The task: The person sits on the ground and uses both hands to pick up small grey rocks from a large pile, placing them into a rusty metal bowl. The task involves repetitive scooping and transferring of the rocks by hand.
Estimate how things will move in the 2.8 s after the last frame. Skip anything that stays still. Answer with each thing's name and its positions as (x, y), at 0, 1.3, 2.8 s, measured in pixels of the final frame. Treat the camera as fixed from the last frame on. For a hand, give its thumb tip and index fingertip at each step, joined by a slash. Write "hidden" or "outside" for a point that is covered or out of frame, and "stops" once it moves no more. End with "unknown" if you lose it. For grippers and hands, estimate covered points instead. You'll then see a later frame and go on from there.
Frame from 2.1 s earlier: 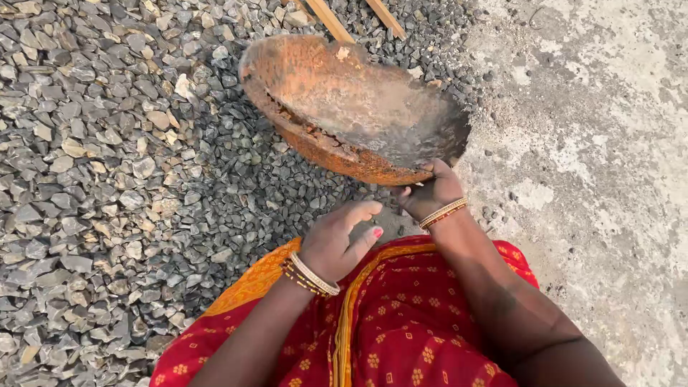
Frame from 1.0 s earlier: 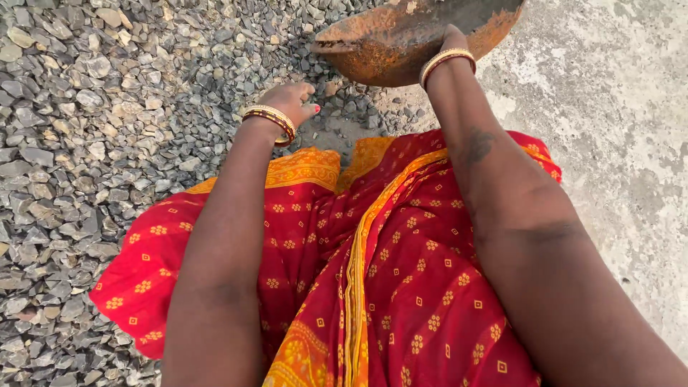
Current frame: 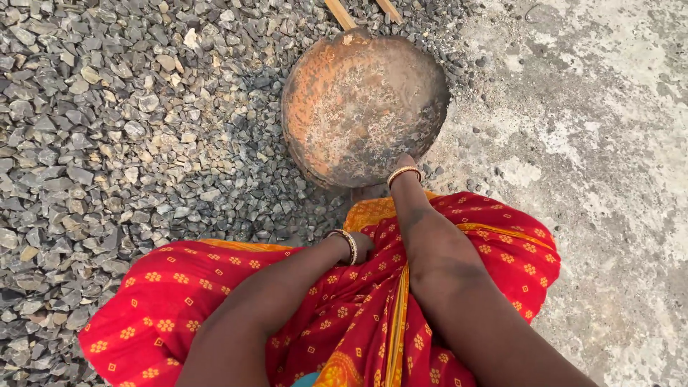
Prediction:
rusty metal bowl: (365, 108) (354, 121) (307, 136)
left hand: (361, 258)/(368, 253) (321, 281)/(324, 263) (312, 259)/(311, 244)
right hand: (390, 133)/(383, 129) (309, 161)/(310, 156) (400, 199)/(415, 197)

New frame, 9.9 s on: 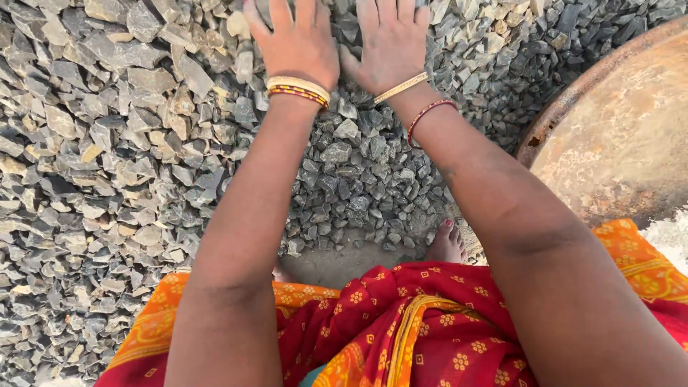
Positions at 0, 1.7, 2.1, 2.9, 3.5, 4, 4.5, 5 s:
handful of grey rocks: hidden hidden hidden hidden hidden hidden (374, 102) (555, 117)
left hand: (324, 31)/(315, 11) (314, 67)/(297, 35) (338, 91)/(318, 60) (323, 156)/(304, 135) (345, 187)/(348, 149) (348, 176)/(354, 153) (397, 149)/(393, 134) (584, 193)/(596, 162)

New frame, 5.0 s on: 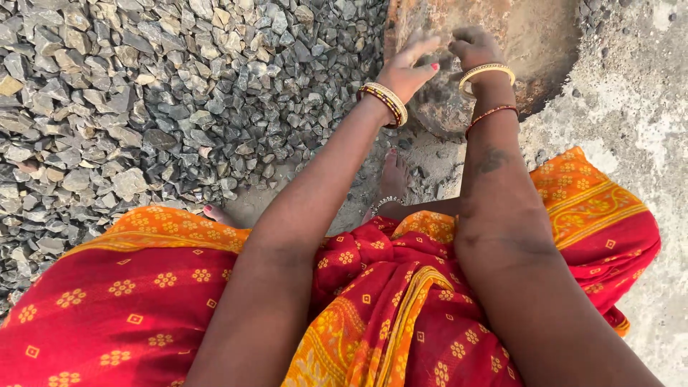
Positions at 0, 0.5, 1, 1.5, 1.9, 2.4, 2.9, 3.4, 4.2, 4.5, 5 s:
rusty metal bowl: (489, 48) (487, 66) (486, 56) (486, 75) (467, 61) stops
handful of grey rocks: (443, 56) (442, 96) (442, 96) (442, 96) (442, 96) (442, 96) (442, 96) (442, 96) (442, 96) (442, 96) hidden
handful of grey rocks: hidden hidden hidden hidden hidden hidden hidden hidden (306, 119) (350, 64) (454, 71)
left hand: (429, 67)/(430, 39) (283, 92)/(282, 86) (300, 119)/(298, 114) (287, 124)/(286, 121) (262, 123)/(257, 117) (283, 160)/(271, 113) (268, 143)/(268, 119) (271, 146)/(269, 127) (291, 100)/(295, 100) (344, 39)/(351, 33) (342, 41)/(340, 35)
right hand: (447, 40)/(446, 31) (392, 94)/(406, 54) (416, 137)/(420, 112) (386, 163)/(396, 124) (342, 105)/(363, 61) (303, 146)/(300, 89) (309, 139)/(313, 94) (318, 133)/(320, 109) (317, 89)/(309, 102) (360, 40)/(356, 43) (395, 40)/(397, 33)

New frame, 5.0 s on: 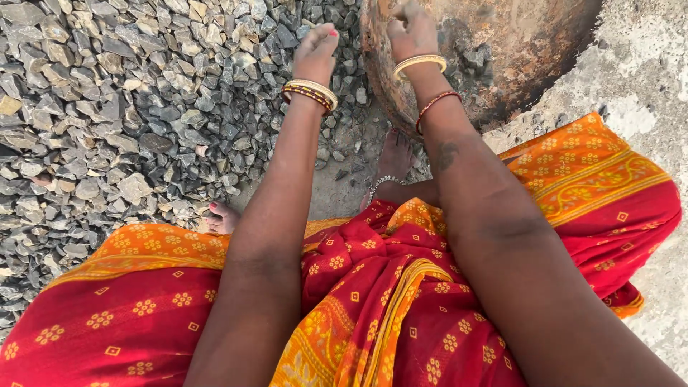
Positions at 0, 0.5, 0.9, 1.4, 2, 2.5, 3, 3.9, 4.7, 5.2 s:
handful of grey rocks: hidden hidden hidden hidden (316, 38) (431, 13) (441, 27) hidden hidden hidden
left hand: (332, 37)/(330, 28) (259, 85)/(227, 47) (265, 92)/(244, 46) (271, 101)/(276, 94) (308, 37)/(303, 27) (385, 20)/(390, 4) (283, 113)/(255, 80) (291, 112)/(291, 84) (295, 106)/(298, 83) (298, 109)/(300, 89)
right hand: (393, 25)/(395, 17) (301, 97)/(306, 48) (275, 74)/(268, 4) (304, 88)/(294, 65) (321, 20)/(310, 9) outside (306, 98)/(306, 54) (311, 109)/(304, 68) (312, 110)/(305, 81) (311, 105)/(310, 88)

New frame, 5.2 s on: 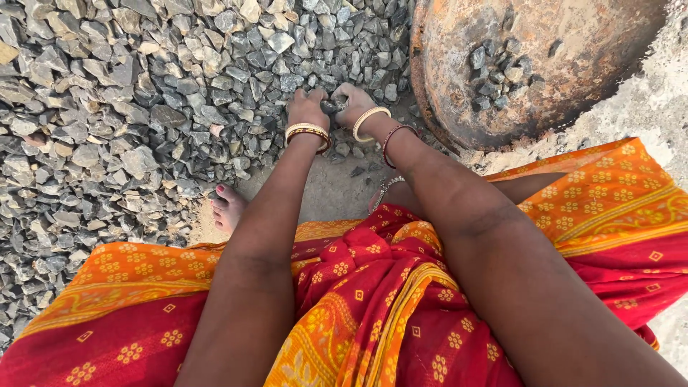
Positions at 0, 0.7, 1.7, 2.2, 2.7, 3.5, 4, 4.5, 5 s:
handful of grey rocks: (331, 105) (472, 51) hidden hidden hidden hidden hidden hidden hidden
handful of grey rocks: hidden hidden hidden hidden hidden (334, 120) (381, 60) (487, 18) hidden
left hand: (319, 119)/(325, 98) (454, 56)/(466, 30) (314, 147)/(308, 99) (316, 126)/(319, 110) (313, 139)/(315, 116) (328, 130)/(324, 108) (365, 61)/(373, 49) (473, 19)/outside (338, 103)/(316, 73)
right hand: (335, 118)/(336, 98) (482, 28)/(475, 18) (350, 158)/(349, 96) (343, 157)/(343, 109) (355, 149)/(347, 129) (335, 144)/(343, 111) (370, 78)/(374, 51) (490, 8)/outside (352, 125)/(359, 83)

